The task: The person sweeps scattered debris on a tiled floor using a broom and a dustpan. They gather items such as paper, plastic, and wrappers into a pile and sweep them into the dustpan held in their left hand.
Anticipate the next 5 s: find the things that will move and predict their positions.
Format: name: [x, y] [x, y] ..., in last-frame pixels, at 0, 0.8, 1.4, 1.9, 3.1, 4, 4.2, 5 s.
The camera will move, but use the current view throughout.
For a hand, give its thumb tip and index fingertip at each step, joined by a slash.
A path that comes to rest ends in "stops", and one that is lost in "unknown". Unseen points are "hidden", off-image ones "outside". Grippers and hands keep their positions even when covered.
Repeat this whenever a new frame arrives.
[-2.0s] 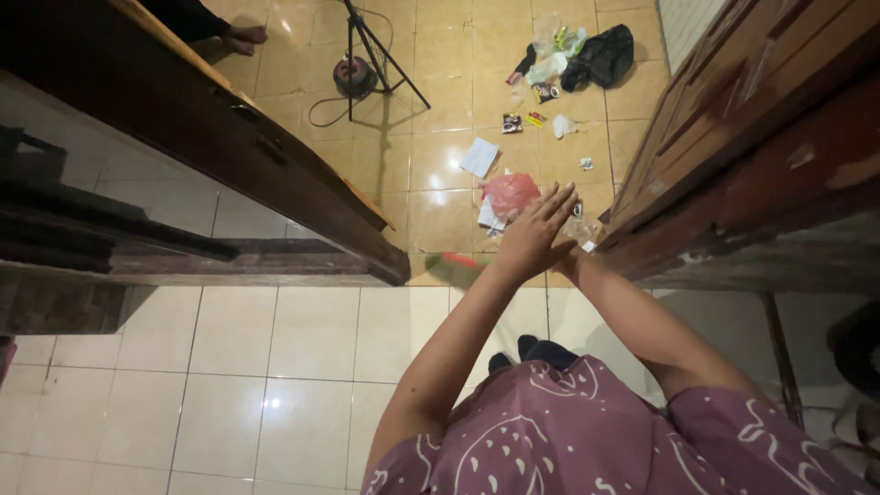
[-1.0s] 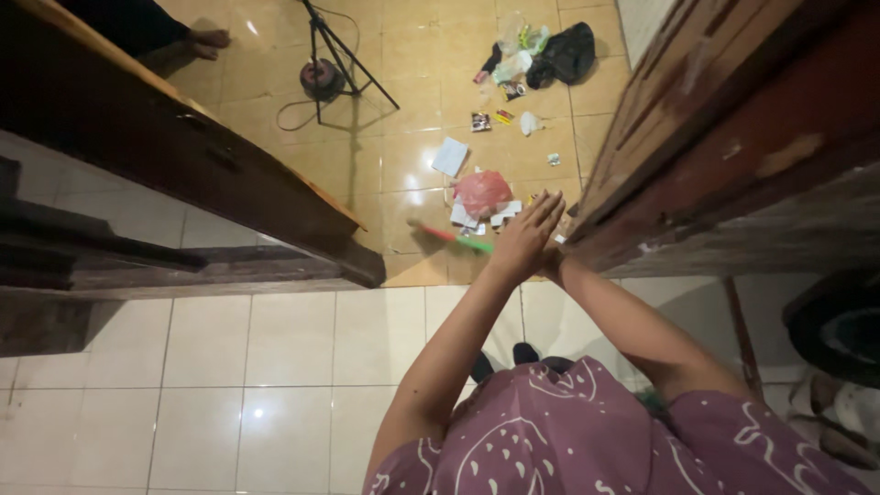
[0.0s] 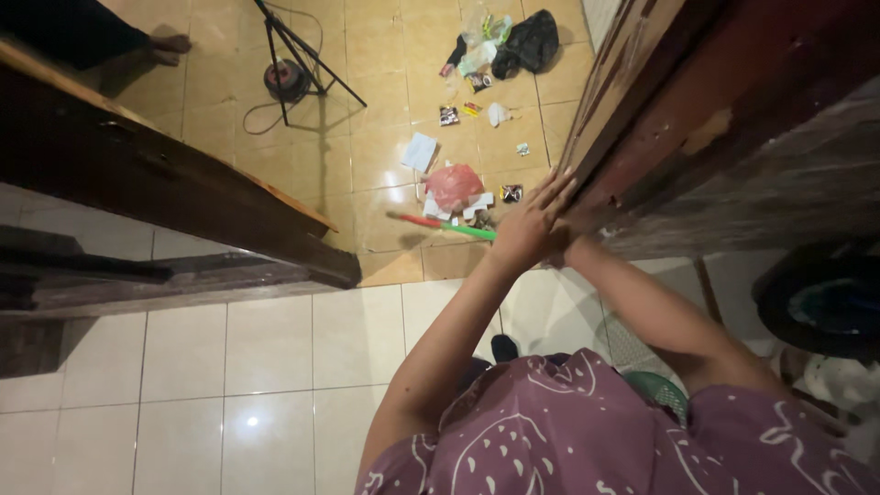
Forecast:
broom with green handle and red head: [461, 230] [463, 241] [458, 288] [468, 262] [399, 326] [400, 303] [412, 284] [460, 255]
left hand: [562, 228]/[574, 179] [554, 272]/[564, 223] [566, 269]/[577, 218] [592, 228]/[614, 207] [544, 237]/[556, 190] [507, 209]/[502, 179] [498, 228]/[494, 198] [451, 233]/[447, 206]
right hand: [527, 202]/[548, 175] [521, 246]/[525, 208] [528, 239]/[533, 208] [567, 198]/[581, 167] [515, 200]/[544, 176] [480, 256]/[459, 223] [463, 245]/[448, 217] [484, 250]/[487, 252]

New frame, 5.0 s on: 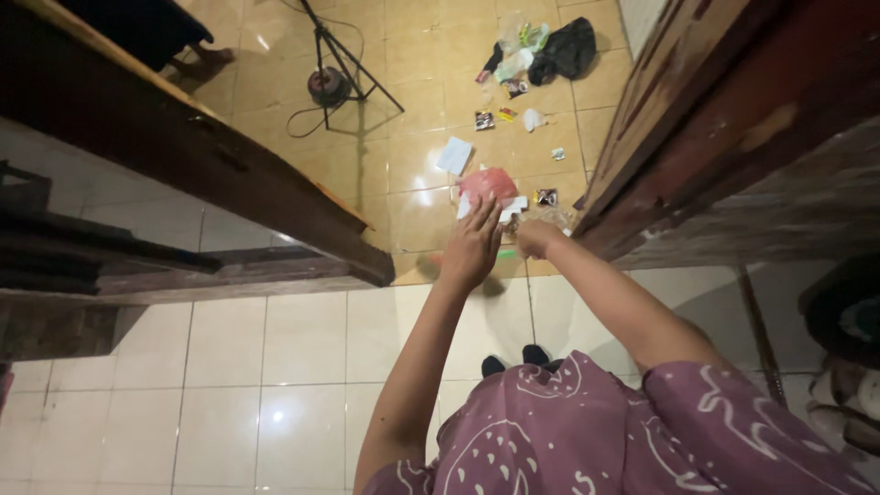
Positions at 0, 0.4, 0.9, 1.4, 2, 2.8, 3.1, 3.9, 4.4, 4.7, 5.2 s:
broom with green handle and red head: [503, 254] [492, 253] [493, 252] [498, 271] [501, 243] [497, 246] [488, 285] [522, 265] [522, 230] [524, 247] [532, 234]
left hand: [502, 228]/[500, 202] [486, 222]/[482, 200] [488, 223]/[485, 204] [505, 205]/[497, 182] [507, 198]/[499, 169] [494, 217]/[485, 186] [506, 211]/[496, 180] [530, 196]/[523, 170] [518, 202]/[511, 177] [524, 200]/[516, 176] [529, 204]/[521, 178]
right hand: [527, 250]/[530, 252] [528, 263]/[529, 265] [514, 252]/[515, 254] [547, 259]/[554, 256] [531, 242]/[531, 240] [530, 246]/[532, 246] [534, 260]/[541, 256] [576, 244]/[582, 242] [567, 235]/[569, 232] [582, 236]/[579, 238] [581, 240]/[582, 238]

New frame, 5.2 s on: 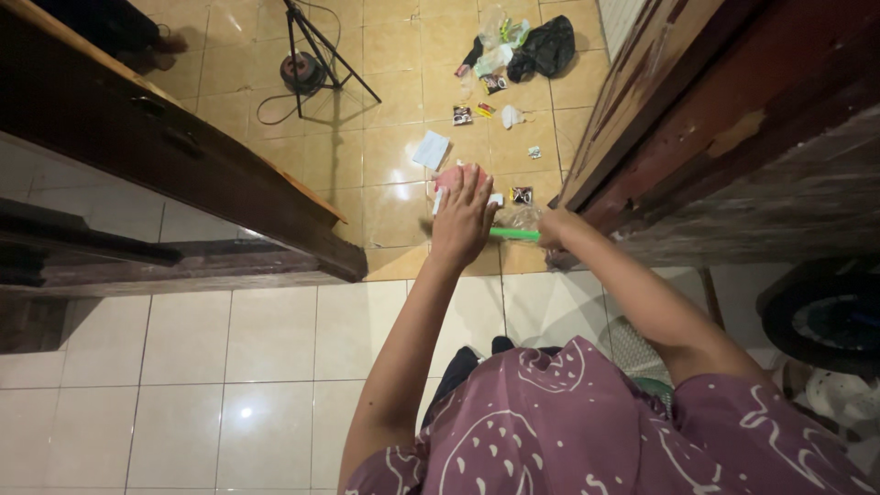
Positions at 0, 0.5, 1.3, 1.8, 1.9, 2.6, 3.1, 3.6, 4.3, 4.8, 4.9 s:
broom with green handle and red head: [500, 232] [500, 262] [515, 249] [521, 222] [521, 227] [471, 242] [445, 266] [447, 235] [438, 259] [440, 230] [436, 241]
left hand: [495, 203]/[488, 176] [505, 200]/[500, 175] [517, 202]/[513, 175] [516, 203]/[512, 177] [516, 203]/[511, 176] [460, 209]/[450, 178] [454, 202]/[446, 174] [435, 212]/[429, 188] [435, 193]/[427, 167] [427, 176]/[418, 152] [432, 176]/[423, 151]
right hand: [549, 240]/[550, 238] [558, 232]/[559, 235] [586, 224]/[586, 225] [583, 229]/[577, 225] [584, 226]/[570, 226] [497, 246]/[504, 248] [484, 252]/[491, 251] [453, 238]/[458, 236] [477, 249]/[484, 247] [480, 225]/[475, 220] [482, 225]/[473, 221]

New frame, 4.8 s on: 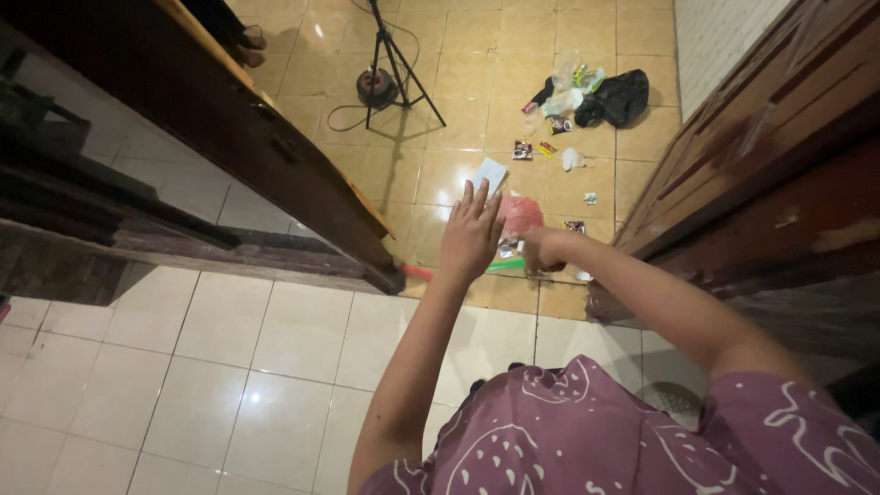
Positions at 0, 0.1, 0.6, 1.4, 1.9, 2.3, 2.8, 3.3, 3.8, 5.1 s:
broom with green handle and red head: [496, 267] [491, 277] [517, 249] [510, 251] [488, 278] [493, 257] [493, 268] [492, 261] [504, 239] [414, 242]
left hand: [504, 219]/[498, 194] [508, 219]/[503, 193] [519, 219]/[515, 193] [511, 222]/[505, 198] [498, 215]/[493, 191] [483, 223]/[480, 198] [485, 236]/[485, 208] [487, 229]/[486, 201] [493, 201]/[491, 176] [492, 175]/[488, 155]
right hand: [538, 269]/[533, 263] [540, 270]/[530, 264] [544, 261]/[546, 260] [538, 263]/[527, 252] [528, 270]/[527, 269] [520, 271]/[519, 268] [519, 268]/[517, 264] [530, 265]/[527, 264] [514, 244]/[508, 232] [476, 212]/[462, 191]

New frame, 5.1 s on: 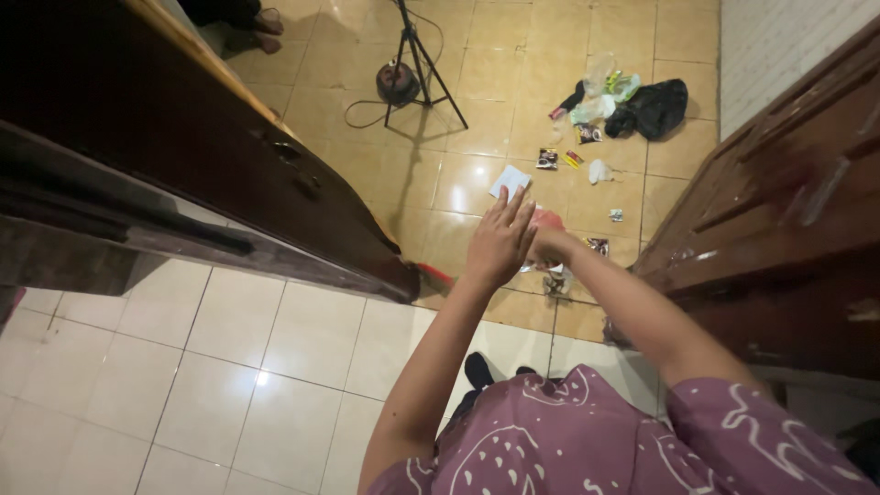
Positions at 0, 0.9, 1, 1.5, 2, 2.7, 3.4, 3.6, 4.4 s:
broom with green handle and red head: [440, 276] [514, 262] [520, 254] [477, 205] [545, 215] [469, 212] [435, 212] [435, 224] [431, 234]
left hand: [534, 228]/[531, 203] [522, 218]/[523, 194] [523, 217]/[524, 194] [544, 192]/[547, 167] [554, 173]/[554, 150] [555, 167]/[557, 144] [532, 163]/[538, 139] [532, 171]/[537, 148] [543, 168]/[546, 148]
right hand: [508, 250]/[494, 225] [540, 261]/[536, 261] [534, 249]/[523, 247] [559, 234]/[554, 234] [541, 219]/[557, 214] [541, 214]/[534, 200] [530, 210]/[517, 191] [504, 205]/[498, 176] [510, 197]/[504, 171]

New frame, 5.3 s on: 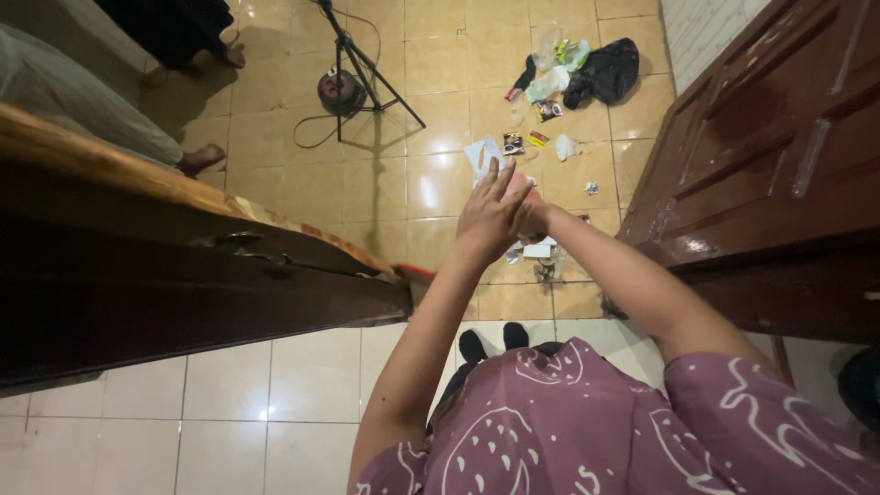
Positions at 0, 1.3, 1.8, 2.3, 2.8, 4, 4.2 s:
broom with green handle and red head: [424, 275] [431, 208] [424, 210] [500, 205] [486, 232] [487, 218] [428, 179]
left hand: [528, 209]/[531, 185] [498, 181]/[500, 161] [502, 159]/[503, 137] [498, 160]/[500, 139] [508, 161]/[511, 138] [500, 162]/[504, 139] [495, 165]/[498, 143]
right hand: [491, 225]/[475, 198] [499, 213]/[502, 186] [512, 213]/[520, 213] [509, 210]/[525, 213] [530, 235]/[532, 238] [486, 207]/[479, 184] [496, 204]/[471, 178]

